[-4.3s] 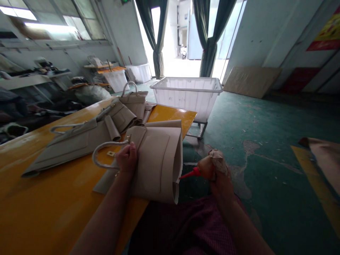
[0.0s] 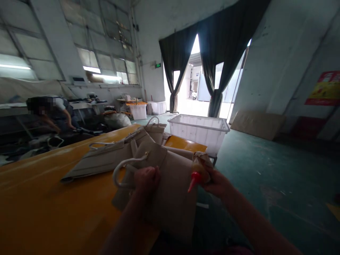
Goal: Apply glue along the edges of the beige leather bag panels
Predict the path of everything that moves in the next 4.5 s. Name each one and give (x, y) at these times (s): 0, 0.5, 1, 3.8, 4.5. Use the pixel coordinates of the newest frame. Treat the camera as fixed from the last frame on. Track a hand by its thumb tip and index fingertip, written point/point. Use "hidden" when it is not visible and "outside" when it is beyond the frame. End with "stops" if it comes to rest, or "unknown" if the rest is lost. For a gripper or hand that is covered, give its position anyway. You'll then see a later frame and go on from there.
beige leather handbag: (167, 190) (161, 157) (157, 188) (146, 212) (146, 216)
glue bottle with red nozzle: hidden hidden (200, 193) (209, 198) (212, 224)
left hand: (157, 168)/(153, 179) (157, 150)/(152, 160) (130, 159)/(119, 165) (127, 192)/(119, 183) (127, 204)/(120, 195)

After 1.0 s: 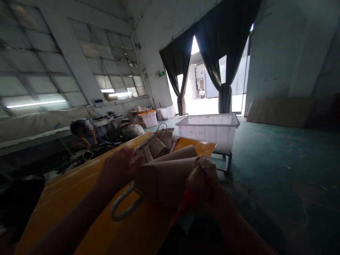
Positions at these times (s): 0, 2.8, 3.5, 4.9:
beige leather handbag: (165, 181) (158, 200) (158, 203) (158, 209)
glue bottle with red nozzle: (198, 181) (219, 192) (221, 215) hidden
left hand: (141, 159)/(134, 165) (141, 184)/(136, 179) (142, 192)/(138, 188) (138, 200)/(134, 197)
right hand: (204, 173)/(199, 169) (222, 187)/(227, 186) (225, 205)/(227, 200) unknown

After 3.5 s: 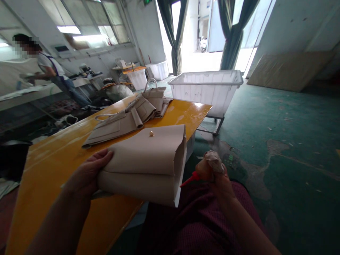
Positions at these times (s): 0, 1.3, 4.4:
beige leather handbag: (142, 164) (143, 169) (164, 143)
glue bottle with red nozzle: (206, 169) hidden (228, 155)
left hand: (118, 155)/(118, 151) (117, 163)/(116, 159) (143, 137)/(145, 140)

